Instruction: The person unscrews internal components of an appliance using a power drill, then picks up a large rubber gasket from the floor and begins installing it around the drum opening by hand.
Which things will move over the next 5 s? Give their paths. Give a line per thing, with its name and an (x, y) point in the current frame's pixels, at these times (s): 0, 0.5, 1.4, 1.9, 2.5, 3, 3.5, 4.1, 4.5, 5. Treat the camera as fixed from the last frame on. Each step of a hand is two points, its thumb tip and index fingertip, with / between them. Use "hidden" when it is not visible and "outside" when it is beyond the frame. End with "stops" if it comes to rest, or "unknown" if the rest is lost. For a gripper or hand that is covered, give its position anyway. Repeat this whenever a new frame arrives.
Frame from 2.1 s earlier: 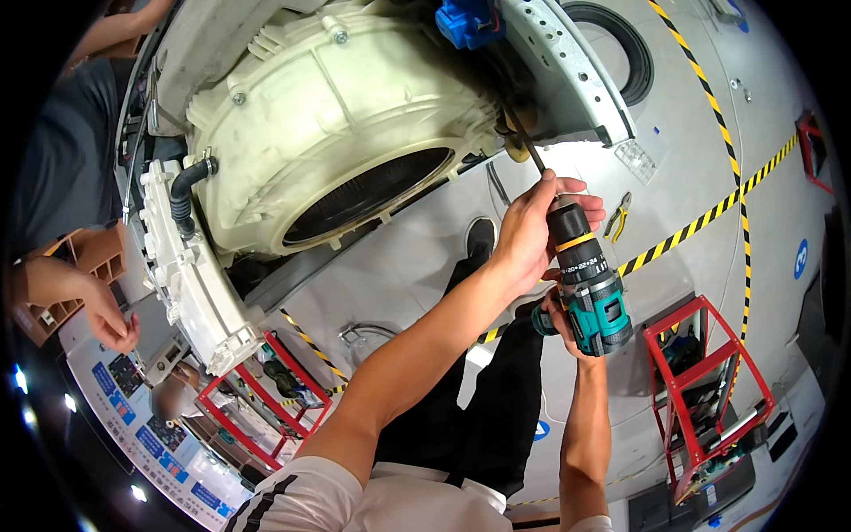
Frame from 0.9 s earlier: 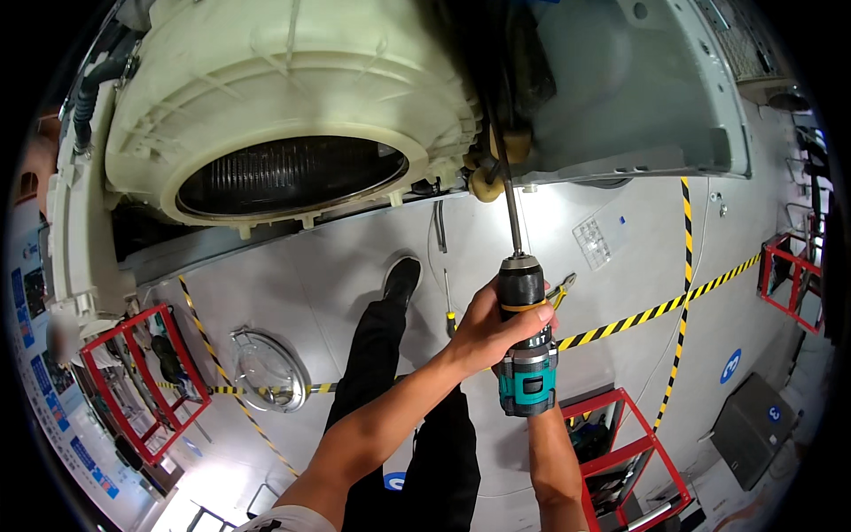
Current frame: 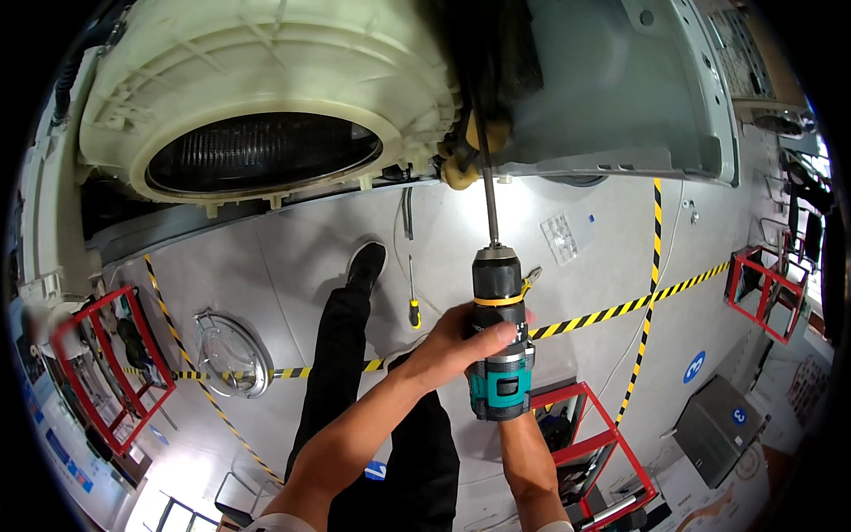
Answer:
left hand: (514, 331)/(526, 315) (518, 327)/(531, 321) (518, 328)/(523, 330) (517, 323)/(523, 326) (517, 320)/(520, 324) (516, 315)/(521, 321) (516, 310)/(525, 315) (512, 310)/(524, 310) (505, 308)/(519, 312) (502, 341)/(521, 315)
right hand: (476, 331)/(478, 323) (490, 319)/(486, 316) (509, 321)/(488, 320) (501, 324)/(483, 322) (508, 324)/(485, 323) (505, 321)/(484, 321) (475, 330)/(482, 319) stops

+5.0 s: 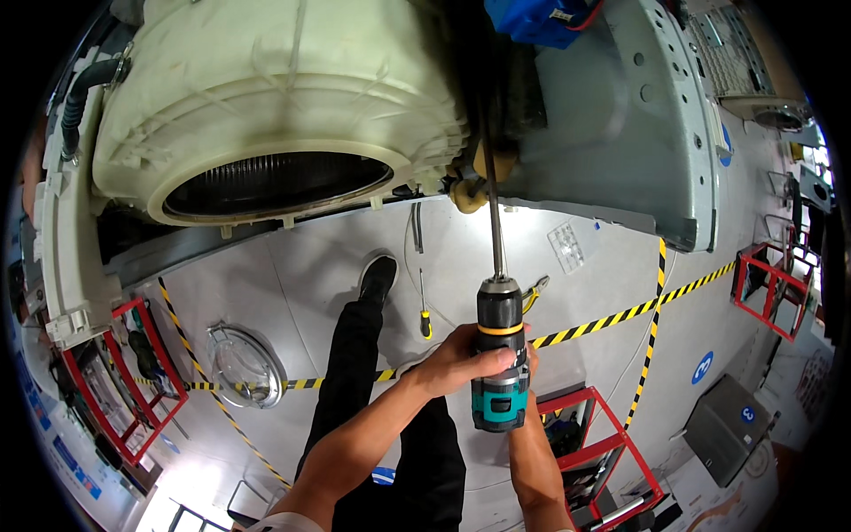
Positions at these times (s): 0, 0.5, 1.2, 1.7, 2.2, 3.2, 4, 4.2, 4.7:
teal and black cordless drill with long bit: (500, 359) (476, 443) outside outside outside outside outside outside hidden
left hand: (511, 359)/(529, 332) (487, 456)/(507, 429) outside (296, 379)/(286, 385) (433, 446)/(422, 437) (458, 520)/(446, 510) (408, 503)/(402, 498) (390, 494)/(386, 491) (316, 475)/(321, 475)
right hand: (480, 346)/(488, 331) (470, 432)/(473, 413) outside outside outside outside outside outside (574, 523)/(578, 518)

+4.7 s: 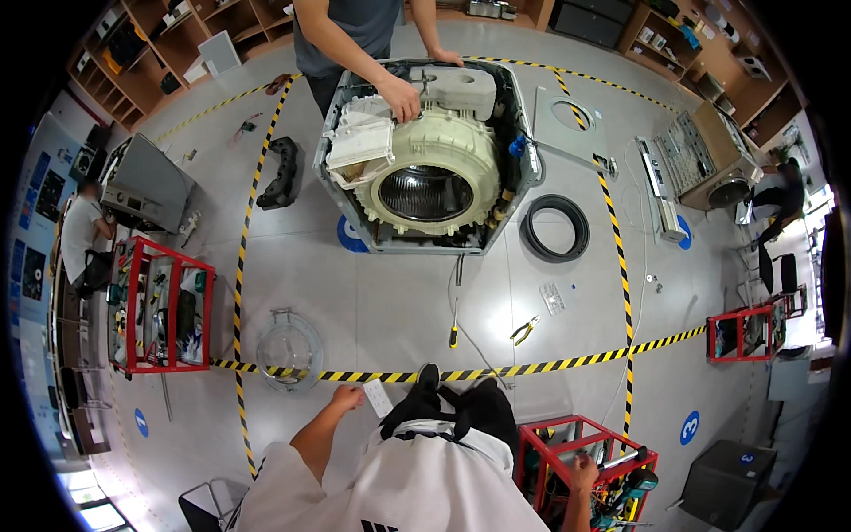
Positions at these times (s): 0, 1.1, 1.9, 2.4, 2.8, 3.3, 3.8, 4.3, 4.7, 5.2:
left hand: (363, 388)/(363, 396) (406, 300)/(407, 311) (385, 251)/(387, 263) (372, 272)/(374, 284) (372, 253)/(374, 264) (359, 269)/(357, 279) (397, 250)/(395, 261) (400, 259)/(396, 271) (424, 268)/(421, 279) (416, 283)/(414, 295)
right hand: (577, 458)/(580, 457) (574, 310)/(571, 315) (541, 306)/(538, 311) (534, 328)/(538, 335) (539, 296)/(543, 300) (513, 345)/(509, 350) (527, 349)/(523, 353) (532, 354)/(527, 359) (553, 359)/(548, 363) (560, 342)/(554, 345)

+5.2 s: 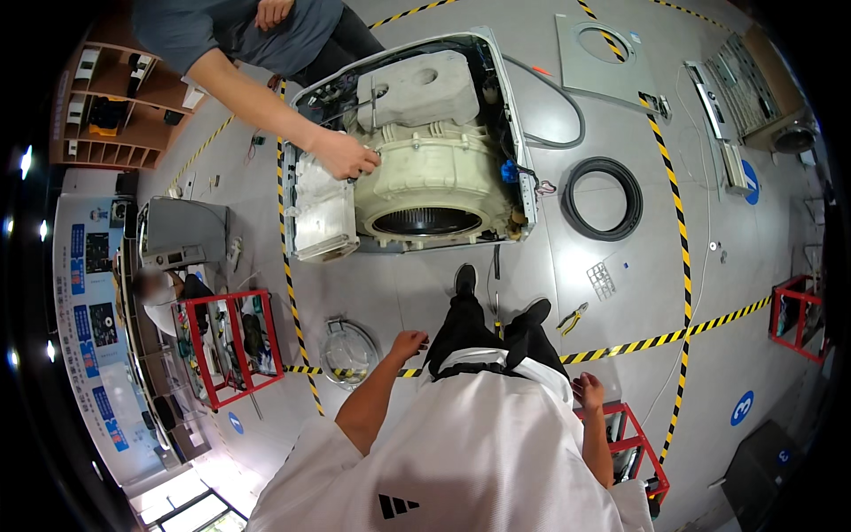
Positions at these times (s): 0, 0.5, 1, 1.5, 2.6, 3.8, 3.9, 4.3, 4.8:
left hand: (426, 332)/(427, 340) (416, 323)/(417, 331) (411, 307)/(410, 317) (412, 297)/(412, 305) (383, 321)/(390, 328) (358, 332)/(363, 340) (358, 331)/(365, 339) (358, 333)/(366, 340) (349, 328)/(354, 337)
right hand: (584, 374)/(581, 373) (566, 381)/(564, 381) (553, 382)/(550, 381) (549, 380)/(546, 379) (506, 311)/(511, 308) (532, 204)/(531, 196) (533, 204)/(530, 197) (531, 220)/(530, 219) (514, 213)/(521, 197)

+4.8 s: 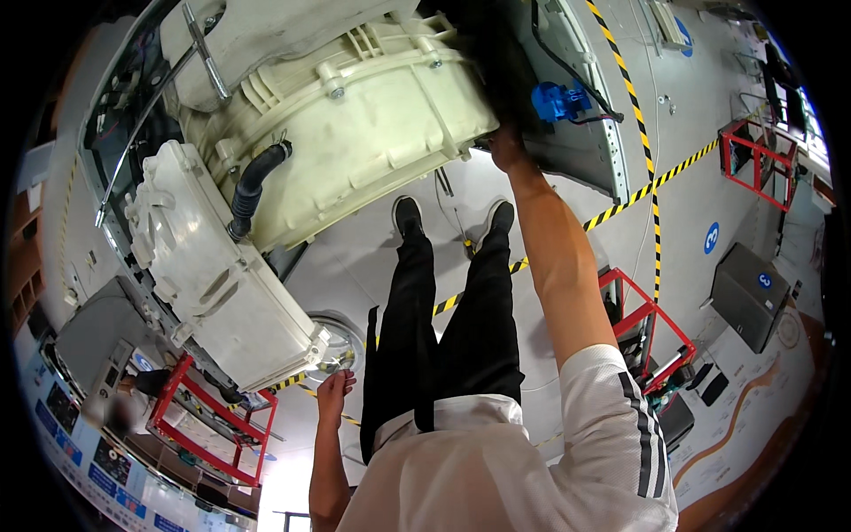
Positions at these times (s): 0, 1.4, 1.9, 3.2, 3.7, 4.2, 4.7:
left hand: (340, 371)/(350, 373) (372, 346)/(370, 347) (362, 371)/(362, 373) (334, 323)/(336, 326) (341, 319)/(344, 323) (336, 315)/(340, 320) (332, 311)/(336, 316)
right hand: (485, 131)/(486, 106) (526, 330)/(520, 326) (540, 356)/(536, 351) (502, 359)/(496, 354) (500, 367)/(495, 362) (505, 362)/(500, 357) (506, 364)/(502, 358)

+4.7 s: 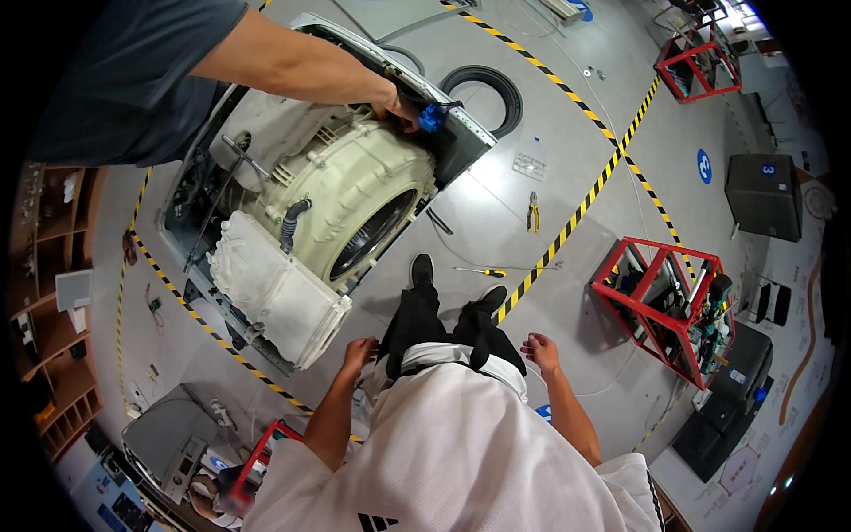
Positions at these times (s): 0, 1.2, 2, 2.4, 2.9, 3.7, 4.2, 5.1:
left hand: (373, 337)/(378, 343) (354, 341)/(355, 351) (361, 338)/(363, 347) (366, 335)/(370, 345) (362, 336)/(363, 345) (365, 333)/(370, 340) (372, 336)/(377, 341) (443, 323)/(447, 326)
right hand: (531, 336)/(527, 335) (517, 334)/(513, 334) (518, 344)/(514, 344) (523, 345)/(519, 344) (522, 340)/(518, 339) (521, 340)/(519, 339) (551, 323)/(549, 322) (573, 207)/(569, 209)

